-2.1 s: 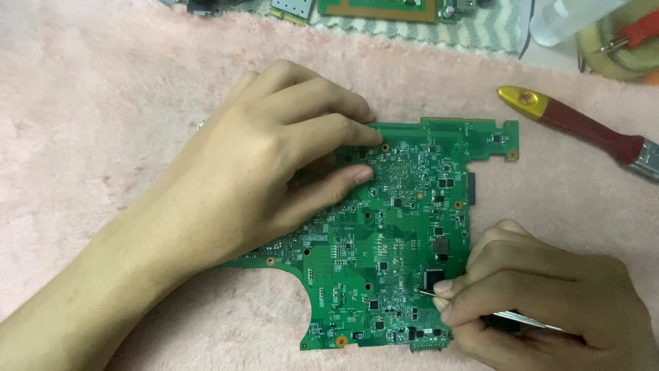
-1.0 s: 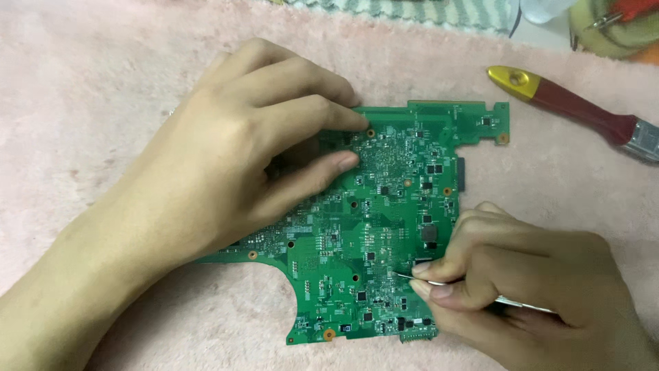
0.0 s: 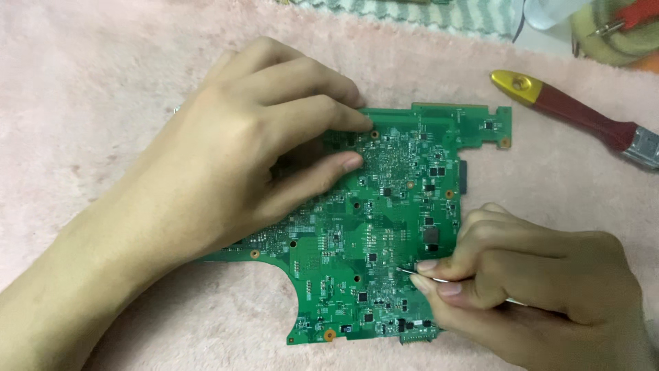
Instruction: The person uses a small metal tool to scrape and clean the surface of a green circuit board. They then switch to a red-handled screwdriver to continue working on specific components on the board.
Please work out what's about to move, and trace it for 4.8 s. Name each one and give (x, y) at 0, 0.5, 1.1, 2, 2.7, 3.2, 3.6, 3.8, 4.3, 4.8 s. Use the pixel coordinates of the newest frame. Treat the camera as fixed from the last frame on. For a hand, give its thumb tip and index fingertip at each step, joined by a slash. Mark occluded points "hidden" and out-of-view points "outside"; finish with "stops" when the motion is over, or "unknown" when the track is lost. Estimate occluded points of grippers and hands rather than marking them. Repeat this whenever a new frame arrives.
small silver precision screwdriver: (484, 294) (481, 296) (442, 284) (444, 288) (447, 281) (445, 277) (435, 273) (440, 273) (450, 271) (524, 191)
left hand: (364, 161)/(364, 130) (364, 160)/(364, 129) (366, 161)/(366, 130) (366, 161)/(366, 130) (365, 159)/(368, 130) (365, 160)/(365, 129) (365, 157)/(367, 127) (366, 160)/(367, 131) (368, 162)/(372, 127) (367, 313)/(413, 100)
right hand: (412, 274)/(495, 322) (413, 278)/(493, 324) (410, 279)/(491, 321) (414, 286)/(499, 328) (417, 280)/(495, 324) (416, 280)/(475, 311) (407, 273)/(480, 312) (411, 274)/(485, 313) (421, 276)/(503, 307) (504, 189)/(525, 167)

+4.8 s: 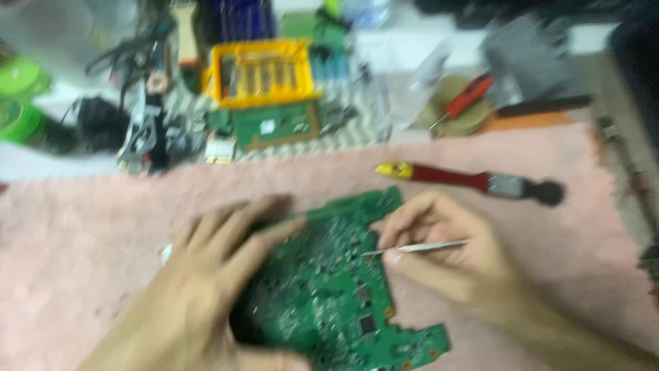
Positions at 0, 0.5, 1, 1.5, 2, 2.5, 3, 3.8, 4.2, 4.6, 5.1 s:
small silver precision screwdriver: (417, 248) (404, 240) (444, 235) stops
red-handled screwdriver: (465, 99) (465, 99) (465, 99) (465, 99) (465, 99) (465, 99) (465, 99) (465, 99) (432, 131) (511, 115) (439, 177)
short silver screwdriver bit: (433, 126) (433, 126) hidden hidden hidden hidden hidden hidden hidden (533, 77) (331, 182)
flat-tip silver screwdriver bit: hidden hidden hidden hidden hidden hidden hidden (315, 287) (308, 276) (302, 265) (293, 251)
left hand: outside/(307, 218) (317, 269)/(328, 234) (293, 295)/(326, 245) (303, 325)/(299, 249) (297, 276)/(292, 265) (289, 278)/(288, 265) (252, 267)/(260, 225) (317, 293)/(320, 287) (310, 278)/(308, 280) (303, 281)/(306, 274) (279, 262)/(284, 250)
right hand: (389, 256)/(395, 238) (372, 247)/(371, 239) (416, 239)/(417, 236) (294, 138)/(293, 132) (231, 87)/(231, 88) (238, 90)/(237, 88) (219, 72)/(233, 75) (467, 157)/(457, 141) (441, 135)/(438, 122) (540, 91)/(537, 78) (331, 189)/(353, 188)

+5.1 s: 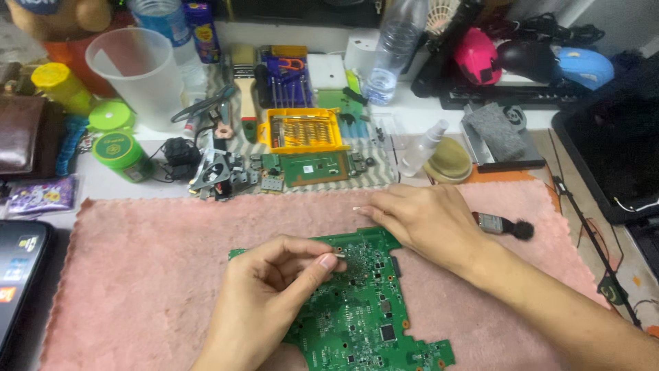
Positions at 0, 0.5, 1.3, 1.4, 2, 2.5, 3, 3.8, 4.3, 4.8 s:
red-handled screwdriver: (446, 207) (375, 262) (417, 278) (428, 288) (418, 289) (423, 300) (430, 346) (425, 349) (436, 362) (442, 364)
flat-tip silver screwdriver bit: (340, 256) (340, 255) (358, 270) (374, 293) (384, 343) (357, 303) (368, 348) (364, 343) (368, 353) (374, 355)
left hand: (329, 263)/(331, 255) (329, 259)/(331, 256) (340, 274)/(335, 249) (333, 269)/(329, 253) (334, 281)/(332, 263) stops
right hand: (363, 213)/(378, 214) (367, 274)/(344, 237) (395, 292)/(381, 268) (408, 297)/(393, 288) (422, 301)/(404, 286) (401, 320)/(425, 288) (399, 360)/(408, 342) (388, 346)/(393, 338) (397, 343)/(440, 363) (400, 346)/(436, 364)

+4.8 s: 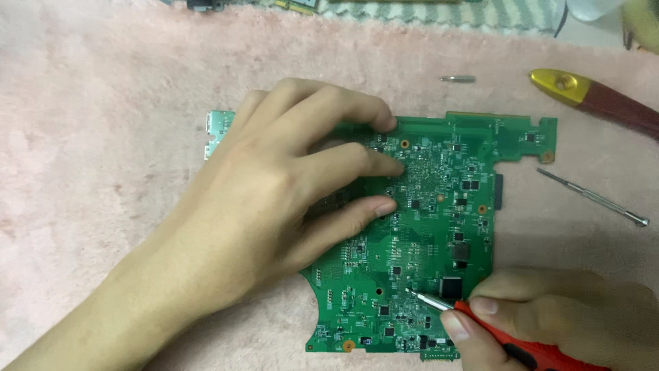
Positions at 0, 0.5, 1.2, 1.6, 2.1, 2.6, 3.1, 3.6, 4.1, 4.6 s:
red-handled screwdriver: (520, 345) (517, 347) (514, 346) (518, 342) (520, 341) (528, 342) (524, 333) (519, 336) (518, 335) (513, 334)
right hand: (456, 294)/(505, 334) (453, 304)/(515, 335) (457, 311)/(520, 339) (477, 289)/(505, 333) (461, 270)/(491, 286) (478, 244)/(498, 245) (451, 302)/(463, 291) (453, 305)/(449, 279) (469, 240)/(479, 234) (434, 311)/(464, 301)

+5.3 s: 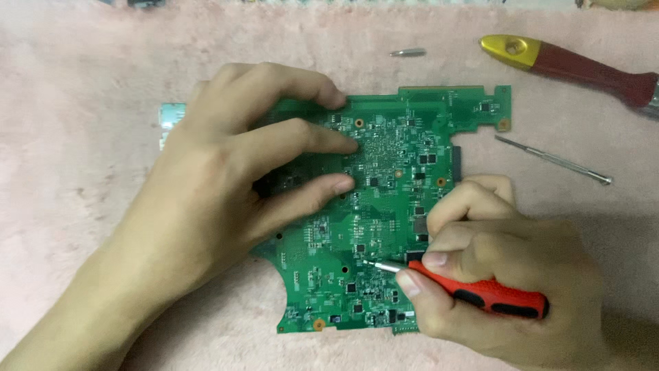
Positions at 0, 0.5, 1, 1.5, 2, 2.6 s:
red-handled screwdriver: (472, 292) (497, 294) (473, 289) (466, 287) (473, 286) (472, 284)
flat-tip silver screwdriver bit: (371, 263) (385, 262) (371, 261) stops
right hand: (399, 279)/(440, 271) (422, 282)/(447, 256) (430, 275)/(399, 244) (421, 275)/(396, 244) (428, 272)/(403, 247) (398, 268)/(447, 288)

